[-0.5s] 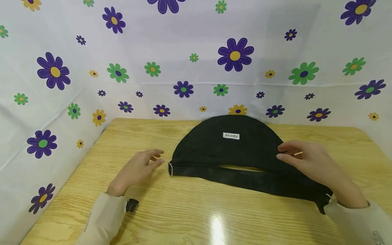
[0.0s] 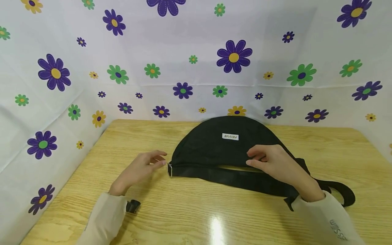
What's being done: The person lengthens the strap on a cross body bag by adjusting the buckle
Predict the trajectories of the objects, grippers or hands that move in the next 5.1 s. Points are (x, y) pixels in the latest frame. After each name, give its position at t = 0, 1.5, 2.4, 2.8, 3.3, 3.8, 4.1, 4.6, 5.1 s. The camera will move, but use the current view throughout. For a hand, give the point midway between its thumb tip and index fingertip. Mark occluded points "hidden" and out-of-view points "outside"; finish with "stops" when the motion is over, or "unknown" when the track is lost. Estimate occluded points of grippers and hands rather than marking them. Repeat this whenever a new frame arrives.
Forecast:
left hand: (168, 157) (174, 159) (177, 157) (178, 154) (177, 158) (181, 157) stops
right hand: (246, 157) (199, 167) (190, 165) (189, 162) stops

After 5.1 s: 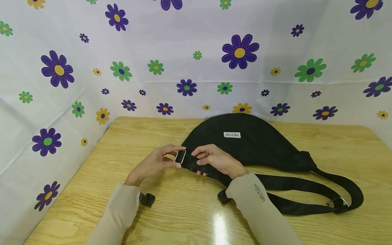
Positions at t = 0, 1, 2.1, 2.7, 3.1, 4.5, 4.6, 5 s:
right hand: (195, 158) (194, 160) (195, 163) (195, 162) (192, 161) (201, 164) (204, 166) (195, 161)

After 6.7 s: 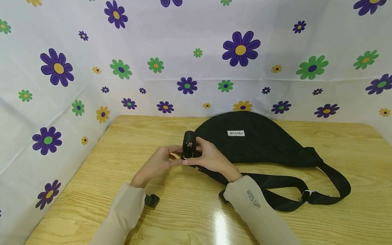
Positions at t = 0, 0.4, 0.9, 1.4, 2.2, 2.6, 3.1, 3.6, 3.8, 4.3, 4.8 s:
left hand: (188, 154) (189, 154) (187, 152) (181, 150) (177, 150) (179, 147) (204, 151) (216, 157) (220, 158) stops
right hand: (187, 153) (187, 152) (193, 151) (213, 151) (226, 156) (223, 156) (222, 157) (222, 157) (222, 157) (222, 157) (232, 156)

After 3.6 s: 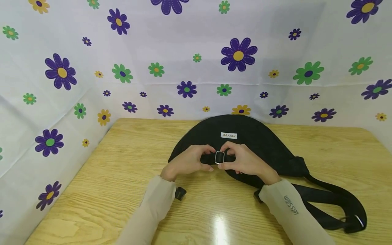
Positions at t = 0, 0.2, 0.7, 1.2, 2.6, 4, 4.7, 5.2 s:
left hand: (215, 159) (218, 160) (219, 161) (220, 163) (222, 156) (224, 153) (225, 154) (222, 151)
right hand: (220, 159) (220, 159) (220, 159) (230, 159) (239, 163) (231, 158) (230, 156) (235, 161)

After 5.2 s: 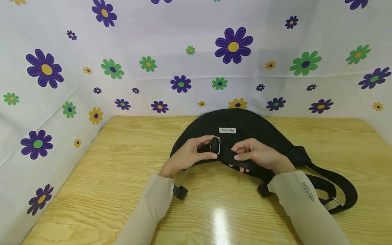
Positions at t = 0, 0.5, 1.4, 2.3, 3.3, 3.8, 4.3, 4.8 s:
left hand: (219, 147) (221, 148) (219, 147) (224, 152) (221, 156) (222, 152) (221, 150) (219, 148)
right hand: (232, 157) (230, 155) (232, 157) (228, 155) (228, 153) (224, 149) (221, 148) (218, 147)

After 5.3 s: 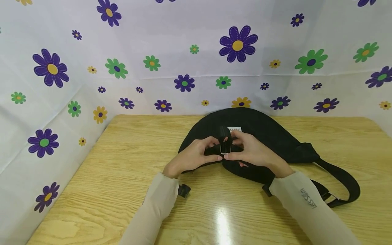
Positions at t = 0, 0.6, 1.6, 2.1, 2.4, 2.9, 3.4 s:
left hand: (222, 150) (216, 152) (195, 155) (196, 161) (193, 165) (186, 167) unknown
right hand: (226, 148) (231, 152) (241, 157) (242, 164) (245, 168) (273, 173) unknown

